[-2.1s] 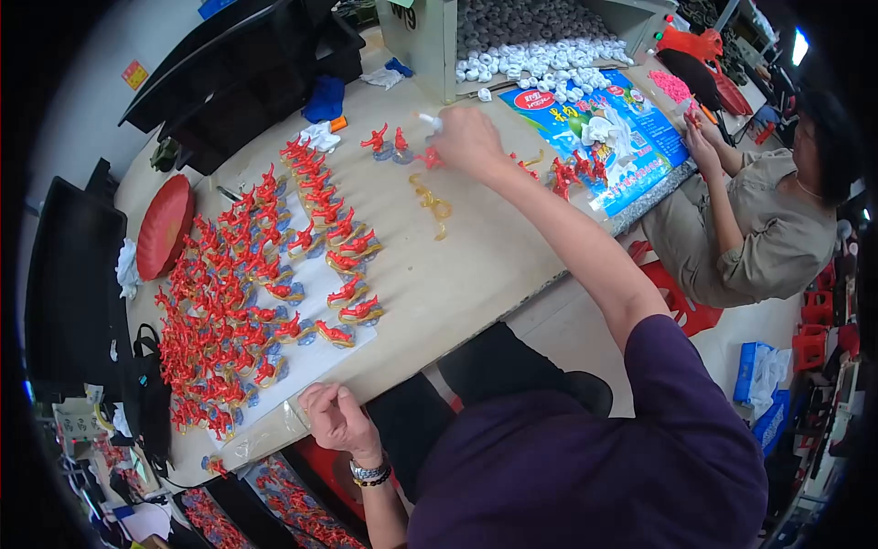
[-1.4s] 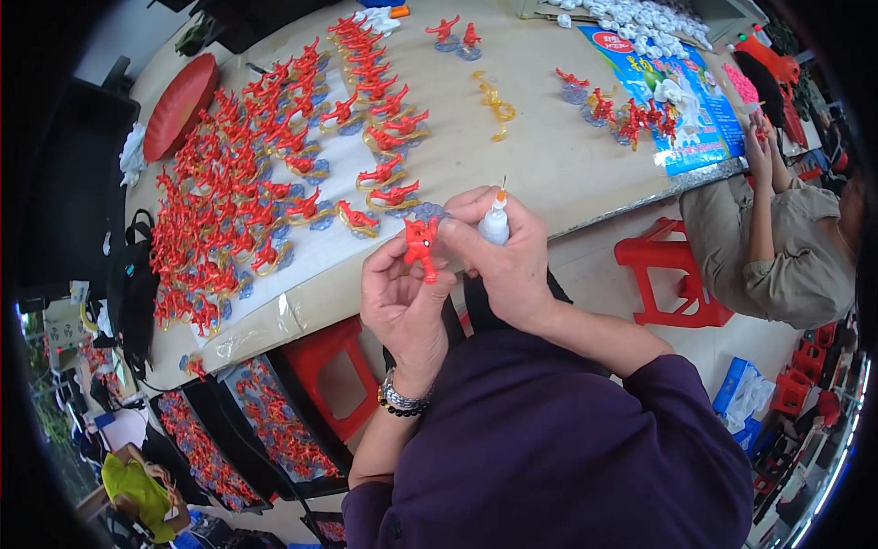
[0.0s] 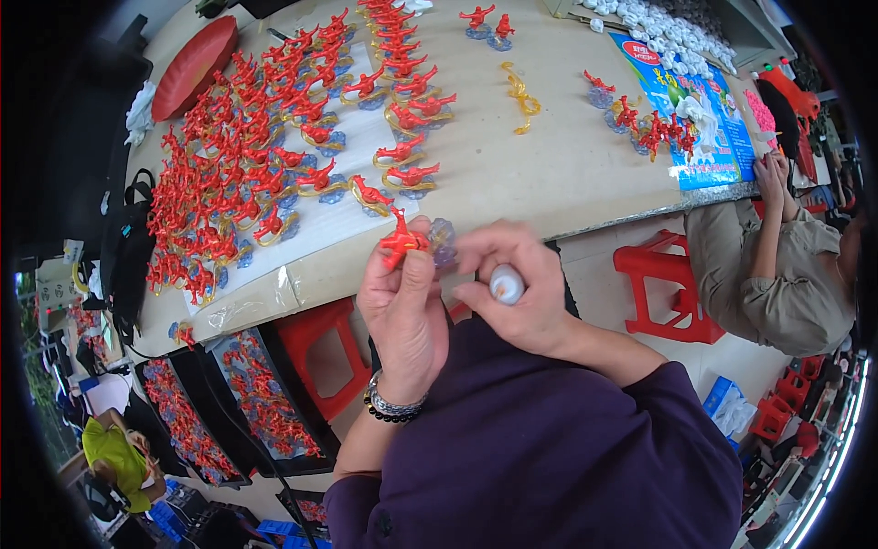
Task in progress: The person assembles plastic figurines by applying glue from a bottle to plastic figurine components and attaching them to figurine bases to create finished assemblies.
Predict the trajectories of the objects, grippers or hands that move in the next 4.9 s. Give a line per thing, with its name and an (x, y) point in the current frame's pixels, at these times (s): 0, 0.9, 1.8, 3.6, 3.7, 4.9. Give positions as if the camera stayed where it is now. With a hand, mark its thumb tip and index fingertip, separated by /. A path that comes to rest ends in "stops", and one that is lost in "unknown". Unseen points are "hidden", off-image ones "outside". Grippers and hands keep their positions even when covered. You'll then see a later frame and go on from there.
white glue bottle with orange nozzle: (506, 284) (510, 252) hidden (591, 92) (587, 80) (571, 166)
red figurine on blue-grey base: (414, 243) (407, 270) (409, 270) (430, 275) (431, 276) (447, 286)
left hand: (420, 257)/(414, 223) (427, 289)/(400, 259) (422, 290)/(406, 258) (402, 289)/(440, 272) (402, 290)/(440, 273) (421, 304)/(458, 283)
right hand: (464, 286)/(468, 244) (524, 257)/(518, 232) unknown

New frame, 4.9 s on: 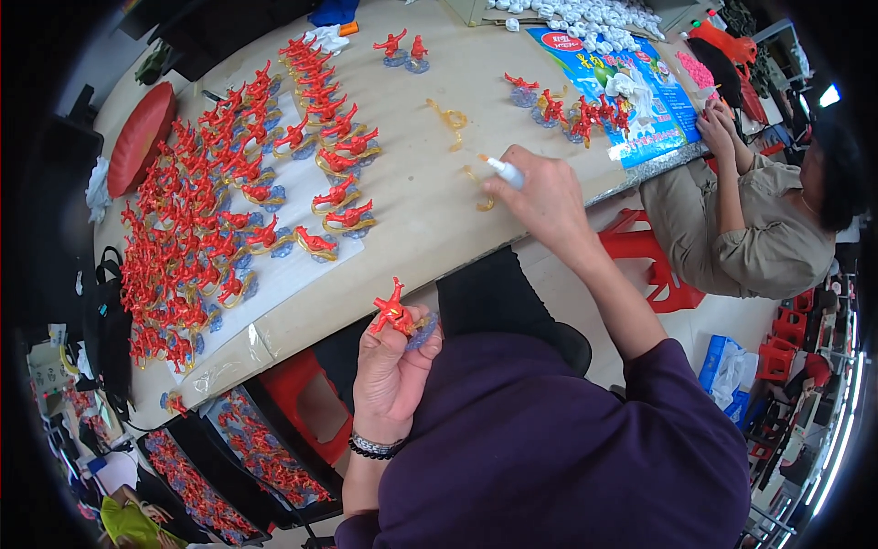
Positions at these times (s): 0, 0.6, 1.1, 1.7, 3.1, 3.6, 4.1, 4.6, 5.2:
white glue bottle with orange nozzle: (508, 173) (505, 185) (477, 269) (473, 279) (480, 336) (482, 350) (477, 361) (470, 368) (450, 373)
translucent yellow curved plastic piece: (480, 189) (479, 199) (418, 300) (417, 311) (395, 321) (401, 322) (397, 327) (395, 321) (382, 304)
left hand: (379, 340)/(414, 312) (383, 334)/(410, 307) (410, 337)/(404, 320) (419, 336)/(410, 319) (401, 335)/(410, 300) (406, 330)/(389, 313) (403, 336)/(384, 320) (398, 330)/(389, 307) (379, 319)/(398, 298)
right hand: (494, 189)/(511, 176) (508, 169)/(500, 170) (441, 300)/(435, 288) (440, 304)/(432, 296) (440, 330)/(431, 302) (444, 330)/(436, 308) (447, 334)/(434, 317) (446, 332)/(432, 321) (436, 333)/(416, 321)

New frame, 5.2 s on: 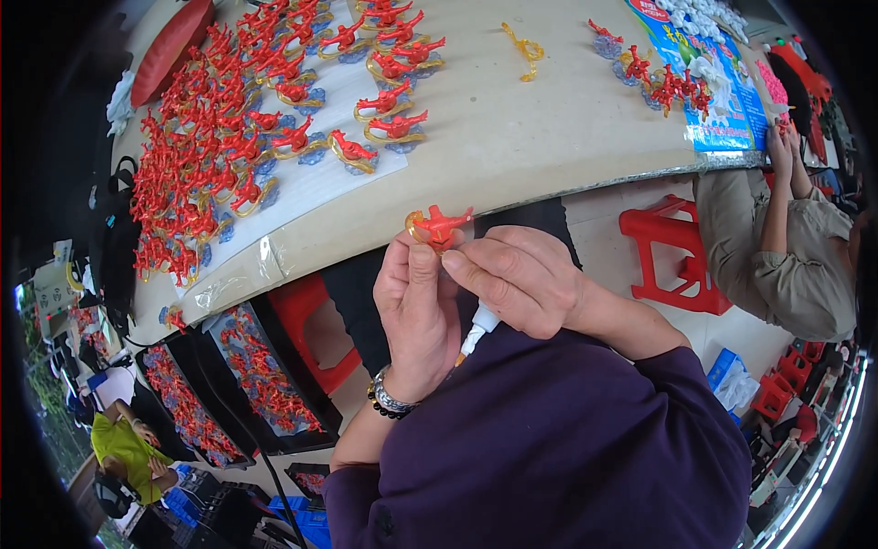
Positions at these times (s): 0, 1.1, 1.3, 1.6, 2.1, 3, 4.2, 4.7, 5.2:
white glue bottle with orange nozzle: (483, 321) (518, 241) (518, 253) (522, 265) (521, 285) (536, 224) (522, 218) (570, 222) (539, 239)
red figurine on blue-grey base: (440, 229) (460, 250) (462, 254) (465, 255) (468, 262) (431, 225) (427, 241) (417, 244) (419, 243)
translucent yellow curved plastic piece: (418, 229) (444, 253) (446, 254) (451, 254) (450, 252) (437, 239) (449, 249) stops
left hand: (412, 245)/(437, 225) (430, 248)/(460, 234) (430, 246)/(453, 231) (426, 250)/(450, 235) (438, 260)/(460, 230) (407, 244)/(407, 218) (424, 253)/(404, 232) (413, 259)/(392, 261) (412, 261)/(393, 260)
right hand: (474, 273)/(456, 254) (472, 262)/(453, 225) (475, 265)/(454, 225) (476, 263)/(462, 224) (475, 271)/(462, 231) (553, 231)/(553, 206) (500, 244)/(504, 205) (566, 234)/(587, 206) (554, 244)/(557, 228)

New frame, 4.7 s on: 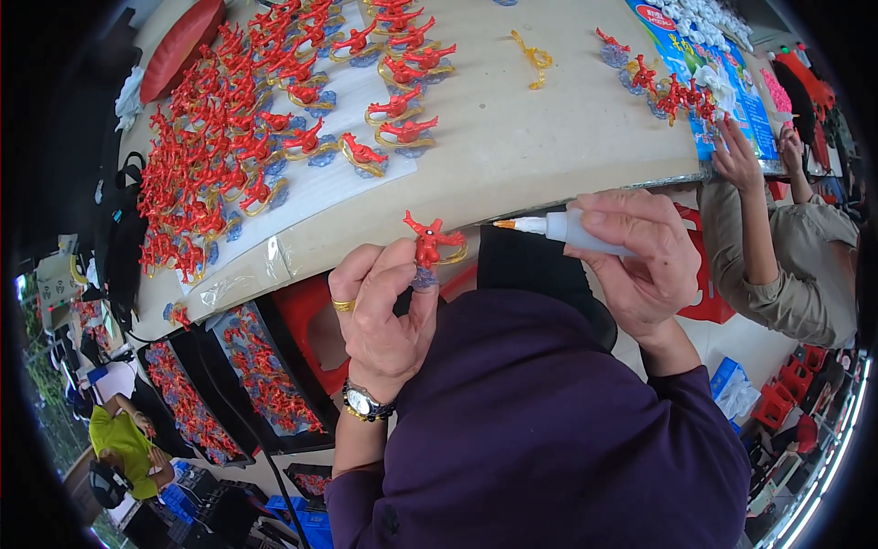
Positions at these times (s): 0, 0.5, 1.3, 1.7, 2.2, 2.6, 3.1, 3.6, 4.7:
white glue bottle with orange nozzle: (576, 229) (546, 245) (527, 243) (595, 184) (528, 216) (530, 222) (547, 262) (549, 278) (549, 297)
red figurine on blue-grey base: (427, 247) (428, 246) (434, 245) (430, 244) (456, 240) (466, 236) (481, 245) (481, 247) (491, 243)
translucent yellow curved plastic piece: (451, 254) (453, 254) (457, 252) (454, 250) (458, 239) (464, 234) (471, 259) (463, 263) (485, 271)
left hand: (422, 263)/(402, 263) (421, 264)/(403, 262) (433, 267)/(405, 256) (428, 262)/(397, 252) (467, 279)/(402, 222) (479, 271)/(408, 207) (476, 266)/(451, 250) (459, 264)/(445, 256) (485, 274)/(468, 266)
right hand: (572, 241)/(594, 214) (561, 251)/(564, 234) (543, 254)/(539, 241) (570, 208)/(578, 162) (476, 271)/(470, 182) (472, 262)/(475, 215) (486, 254)/(495, 238) (484, 259)/(499, 248) (501, 258)/(501, 254)

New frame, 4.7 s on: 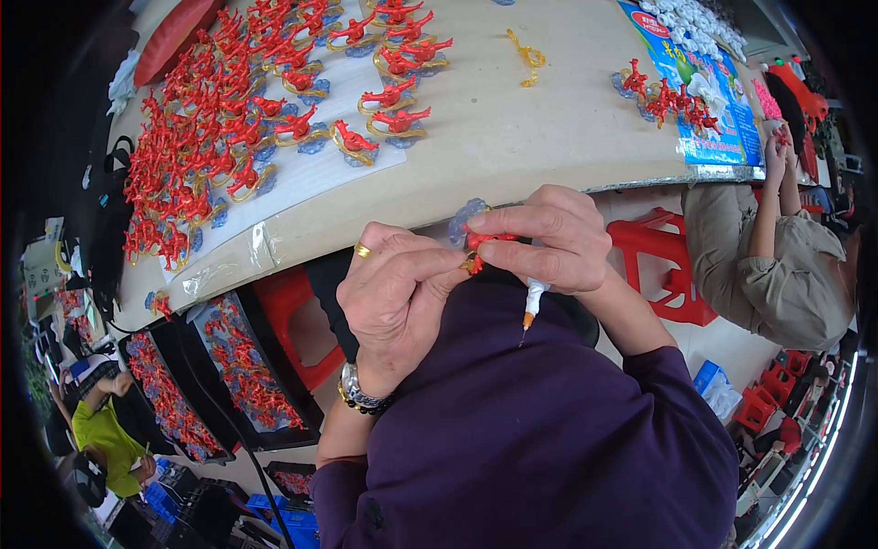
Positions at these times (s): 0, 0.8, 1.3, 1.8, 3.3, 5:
white glue bottle with orange nozzle: (535, 290) (380, 200) (308, 190) outside (555, 198) (534, 232)
red figurine on blue-grey base: (479, 235) (350, 187) (306, 159) (313, 160) stops
red figurine on blue-grey base: outside outside outside outside (405, 228) (404, 227)
translucent yellow curved plastic piece: (472, 262) (341, 196) (296, 166) (309, 170) stops
left hand: (472, 266)/(455, 256) (313, 250)/(312, 264) (315, 274)/(335, 299) (370, 263)/(391, 260) (403, 235)/(408, 190) (415, 237)/(400, 223)
right hand: (488, 250)/(489, 246) (381, 193)/(358, 178) (338, 181)/(309, 149) outside (542, 228)/(527, 174) (531, 249)/(545, 226)

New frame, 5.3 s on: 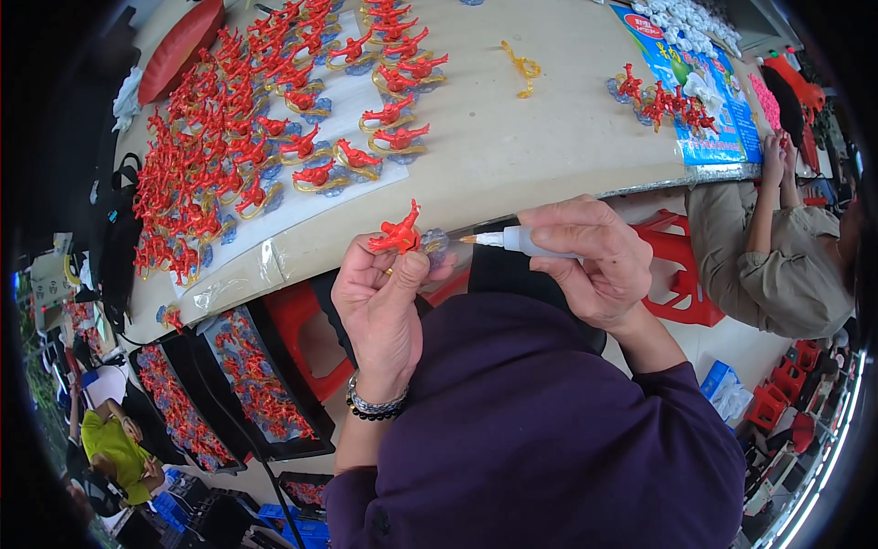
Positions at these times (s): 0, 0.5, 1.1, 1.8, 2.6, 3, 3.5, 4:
white glue bottle with orange nozzle: (532, 242) (532, 241) (508, 247) (497, 246) (553, 59) (568, 85) (571, 118) (574, 126)
red figurine on blue-grey base: (407, 239) (408, 235) (429, 230) (433, 228) (440, 244) (447, 246) (455, 245) (444, 246)
translucent yellow curved plastic piece: (530, 74) (530, 74) (530, 74) (530, 74) (528, 70) (539, 76) (534, 113) (530, 121)
left hand: (414, 251)/(407, 234) (409, 249)/(410, 224) (447, 257)/(439, 233) (452, 258)/(442, 239) (441, 275)/(445, 252) (453, 282)/(456, 250) (464, 278)/(462, 249) (459, 274)/(450, 245)
right hand: (530, 258)/(543, 236) (531, 260)/(549, 235) (524, 260)/(528, 246) (518, 261)/(517, 250) (536, 74)/(555, 66) (546, 89)/(561, 99) (545, 125)/(556, 136) (538, 138)/(541, 135)

